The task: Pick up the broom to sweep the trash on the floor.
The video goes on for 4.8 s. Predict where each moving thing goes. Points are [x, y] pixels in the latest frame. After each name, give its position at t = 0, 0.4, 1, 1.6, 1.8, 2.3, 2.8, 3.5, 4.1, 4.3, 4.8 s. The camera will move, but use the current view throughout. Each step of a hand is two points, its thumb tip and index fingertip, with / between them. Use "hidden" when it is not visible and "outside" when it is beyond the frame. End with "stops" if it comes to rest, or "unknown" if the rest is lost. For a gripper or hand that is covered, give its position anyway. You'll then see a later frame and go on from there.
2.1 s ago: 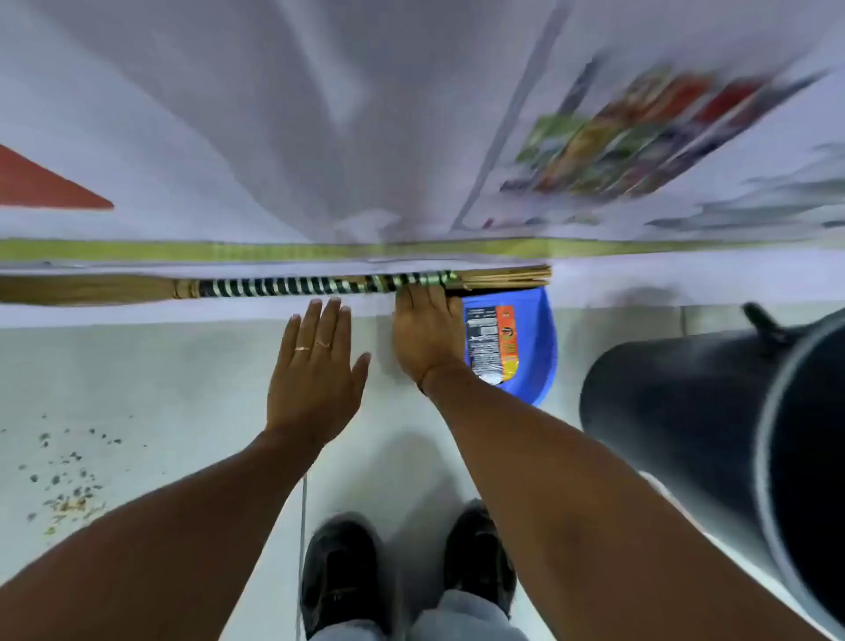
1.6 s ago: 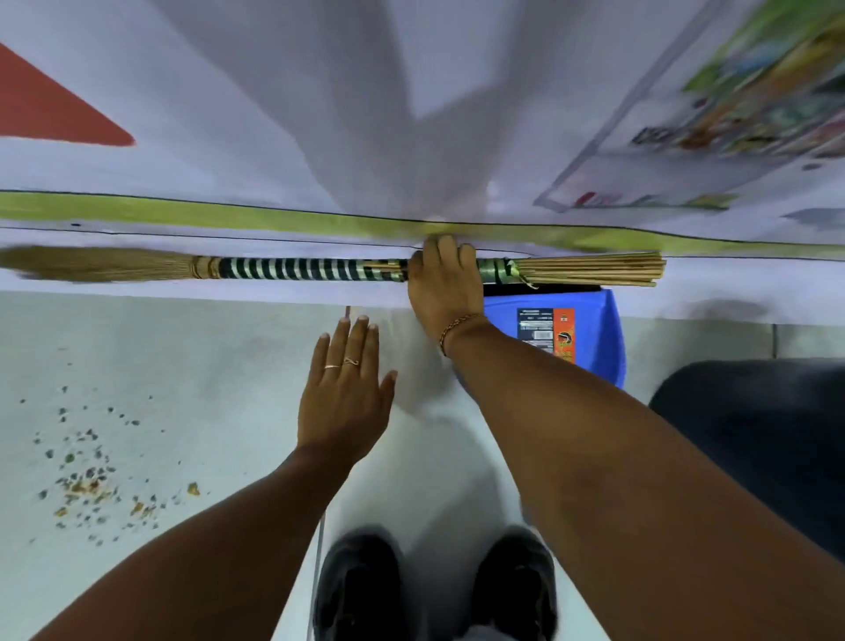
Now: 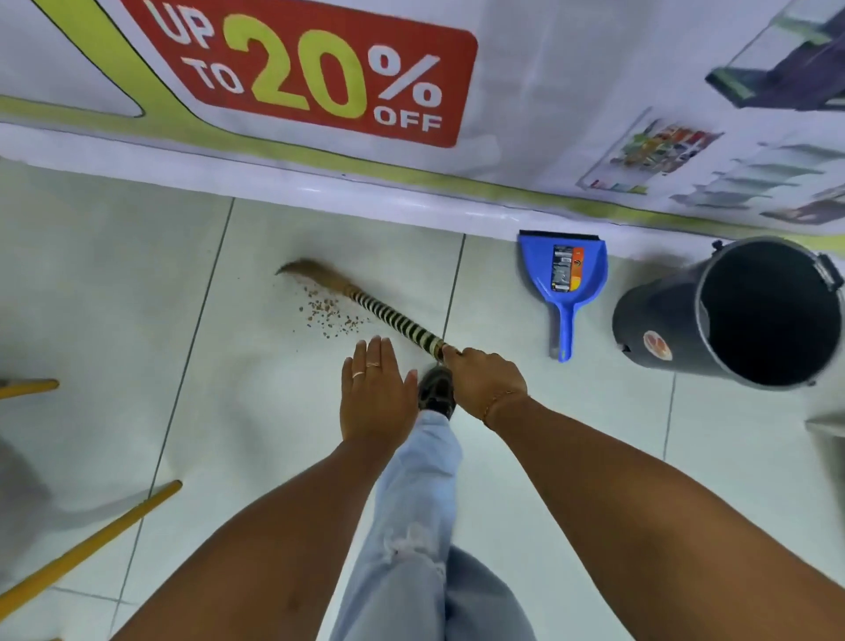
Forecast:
straw broom with striped handle: [407, 326] [413, 418] [266, 467] [220, 486] [269, 520] [202, 486] [149, 422] [289, 285] [271, 209] [267, 209] [285, 251]
left hand: [408, 380]/[377, 347] [386, 469]/[355, 425] [233, 500]/[214, 457] [173, 496]/[160, 451] [180, 500]/[182, 454] [142, 491]/[147, 449] [131, 481]/[135, 438] [240, 324]/[230, 295] [223, 298]/[210, 270] [226, 297]/[218, 271] [224, 301]/[219, 274]
right hand: [460, 379]/[451, 355] [425, 475]/[436, 422] [294, 502]/[309, 488] [277, 535]/[307, 495] [302, 558]/[328, 533] [234, 529]/[254, 512] [240, 470]/[266, 424] [353, 326]/[365, 328] [341, 280]/[345, 258] [331, 257]/[336, 253] [371, 283]/[366, 275]

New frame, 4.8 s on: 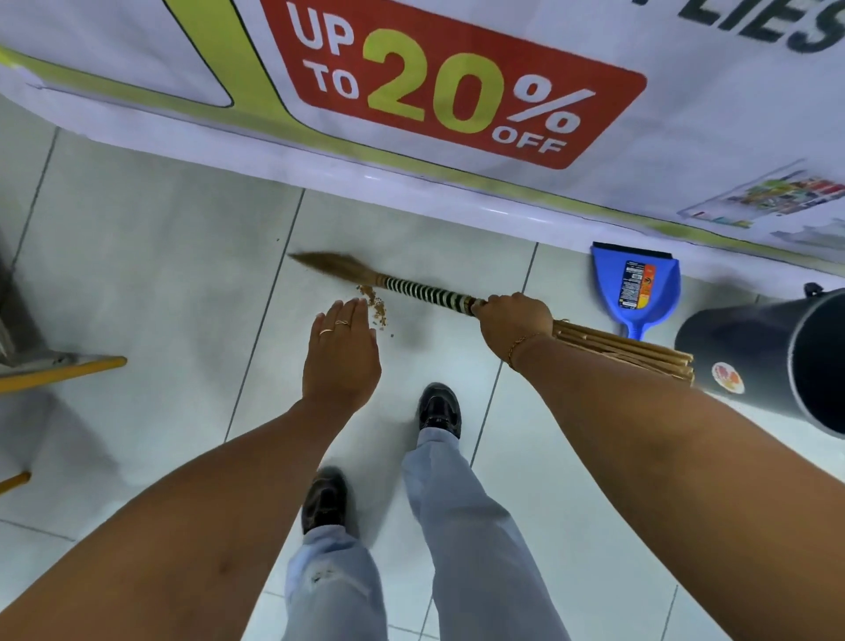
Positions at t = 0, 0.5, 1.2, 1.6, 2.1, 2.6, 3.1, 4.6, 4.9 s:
straw broom with striped handle: [440, 296] [308, 420] [294, 453] [267, 486] [316, 484] [321, 515] [257, 480] [394, 508] [388, 426]
left hand: [364, 335]/[355, 305] [238, 449]/[238, 411] [177, 507]/[190, 466] [187, 532]/[197, 495] [210, 524]/[219, 486] [189, 501]/[192, 455] [156, 491]/[161, 446] [234, 526]/[238, 484] [250, 518]/[252, 479]
right hand: [498, 320]/[484, 307] [344, 495]/[352, 457] [293, 503]/[304, 490] [272, 563]/[287, 527] [319, 554]/[331, 526] [281, 592]/[304, 558] [227, 526]/[238, 516] [376, 544]/[377, 540] [383, 461]/[379, 465]

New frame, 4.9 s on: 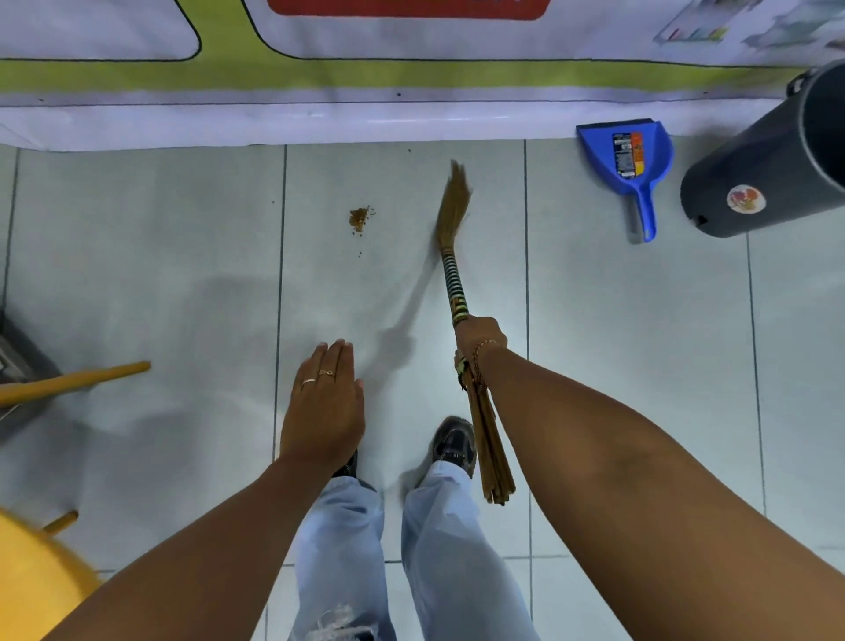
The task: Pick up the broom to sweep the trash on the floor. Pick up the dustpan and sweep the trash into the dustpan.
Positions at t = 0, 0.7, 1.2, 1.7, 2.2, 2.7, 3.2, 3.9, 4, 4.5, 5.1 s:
straw broom with striped handle: [456, 293] [482, 225] [484, 198] [495, 239] [558, 179] [764, 181] [735, 210] [704, 223] [725, 213] [738, 227] [512, 254]
blue plastic dustpan: [627, 159] [627, 159] [627, 159] [627, 159] [627, 159] [627, 159] [627, 159] [653, 149] [670, 150] [679, 179] [417, 249]
left hand: [354, 384]/[339, 362] [418, 300]/[399, 279] [420, 220]/[399, 199] [468, 253]/[447, 237] [498, 216]/[473, 204] [707, 161]/[677, 146] [701, 194]/[668, 180] [666, 201]/[645, 194] [683, 197]/[658, 193] [679, 229]/[646, 237] [418, 322]/[389, 302]
right hand: [461, 328]/[456, 340] [509, 276]/[507, 260] [517, 225]/[513, 232] [547, 268]/[531, 264] [627, 249]/[610, 235] [799, 239]/[770, 281] [746, 243]/[736, 270] [718, 270]/[715, 274] [738, 253]/[734, 266] [736, 266]/[718, 297] [505, 277]/[508, 285]

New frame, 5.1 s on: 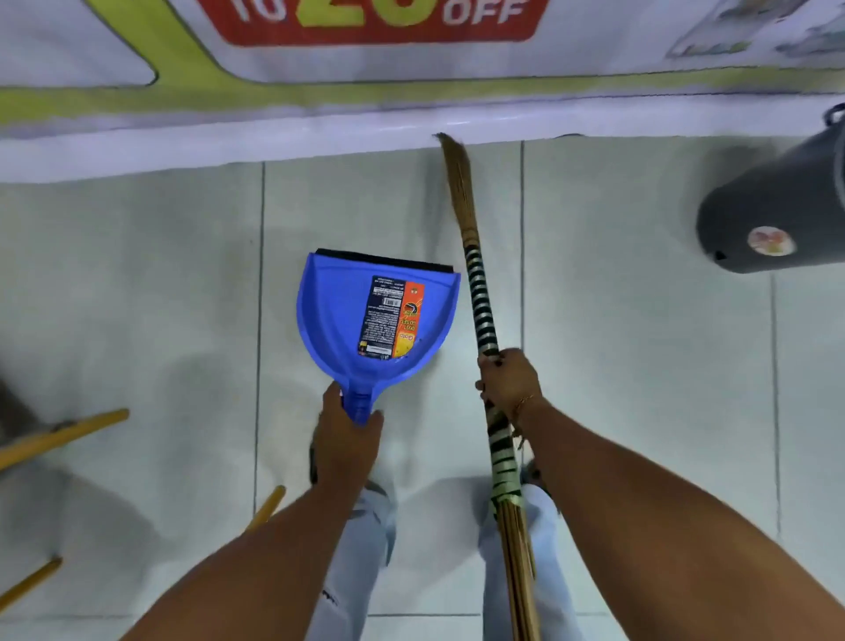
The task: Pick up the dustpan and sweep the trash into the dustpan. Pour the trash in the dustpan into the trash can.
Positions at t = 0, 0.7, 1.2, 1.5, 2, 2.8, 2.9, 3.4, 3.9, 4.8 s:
straw broom with striped handle: [483, 324] [426, 345] [435, 380] [446, 359] [434, 371] [613, 321] [695, 327] outside outside [761, 159]
blue plastic dustpan: [376, 321] [305, 329] [295, 313] [297, 314] [287, 320] [484, 226] [591, 213] outside outside [625, 163]
pile of brown trash crumbs: [338, 265] [338, 265] [306, 314] [284, 347] [274, 356] [441, 290] [525, 275] hidden hidden hidden
left hand: [372, 410]/[342, 384] [279, 396]/[267, 371] [249, 366]/[240, 339] [252, 370]/[243, 341] [249, 386]/[241, 361] [441, 330]/[424, 297] [522, 306]/[508, 271] outside outside [571, 238]/[566, 208]
right hand: [474, 352]/[480, 357] [429, 374]/[436, 361] [455, 403]/[454, 394] [457, 391]/[461, 381] [448, 407]/[450, 394] [633, 379]/[633, 339] [699, 388]/[694, 350] outside outside [820, 184]/[790, 175]

